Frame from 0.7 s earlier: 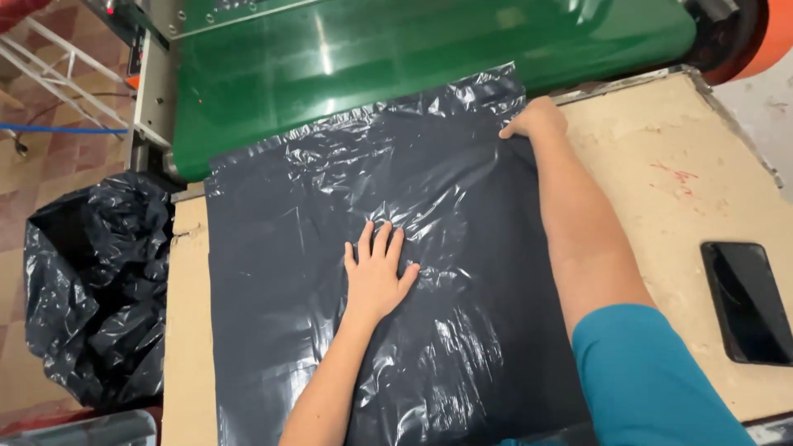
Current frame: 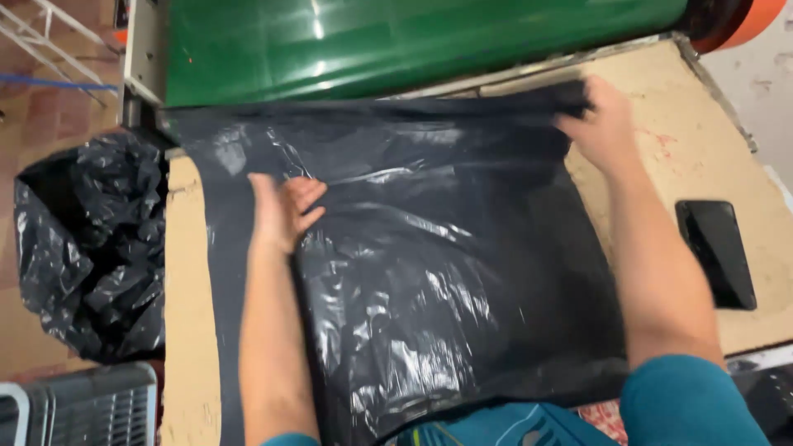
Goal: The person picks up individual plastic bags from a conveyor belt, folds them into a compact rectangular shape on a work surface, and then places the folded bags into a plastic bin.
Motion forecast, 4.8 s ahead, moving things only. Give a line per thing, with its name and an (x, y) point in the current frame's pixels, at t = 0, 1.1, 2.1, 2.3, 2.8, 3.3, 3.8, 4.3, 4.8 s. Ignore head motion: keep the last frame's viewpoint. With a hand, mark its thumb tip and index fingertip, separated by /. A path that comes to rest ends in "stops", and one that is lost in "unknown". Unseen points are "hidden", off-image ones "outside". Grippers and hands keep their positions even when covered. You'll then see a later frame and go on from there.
black plastic bag: (409, 266) (417, 307) (389, 275) (396, 280) (397, 281) (407, 268) (408, 262) (429, 318) (461, 278)
left hand: (260, 183)/(309, 181) (258, 227)/(261, 209) (237, 358)/(243, 346) (247, 374)/(254, 361) (395, 273)/(388, 243) (323, 259)/(291, 233) (282, 362)/(286, 341) (355, 290)/(373, 299) (367, 288)/(361, 301)
right hand: (555, 117)/(556, 91) (496, 167)/(488, 151) (532, 292)/(541, 305) (536, 295)/(546, 304) (386, 265)/(394, 236) (467, 217)/(481, 179) (377, 345)/(368, 304) (440, 367)/(436, 374) (475, 367)/(467, 349)

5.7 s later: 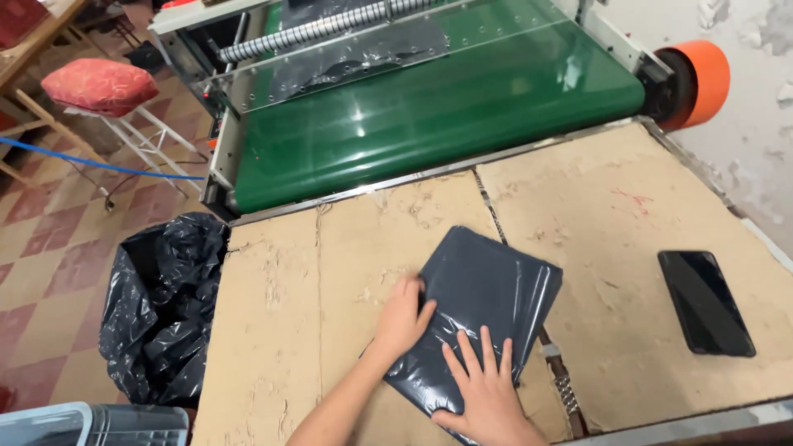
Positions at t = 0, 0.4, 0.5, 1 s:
black plastic bag: (471, 325) (469, 310) (458, 313) outside
left hand: (433, 302)/(424, 290) (444, 265)/(439, 253) (427, 270)/(419, 258) outside
right hand: (431, 417)/(444, 345) (437, 401)/(444, 342) (448, 390)/(449, 346) (471, 341)/(464, 322)

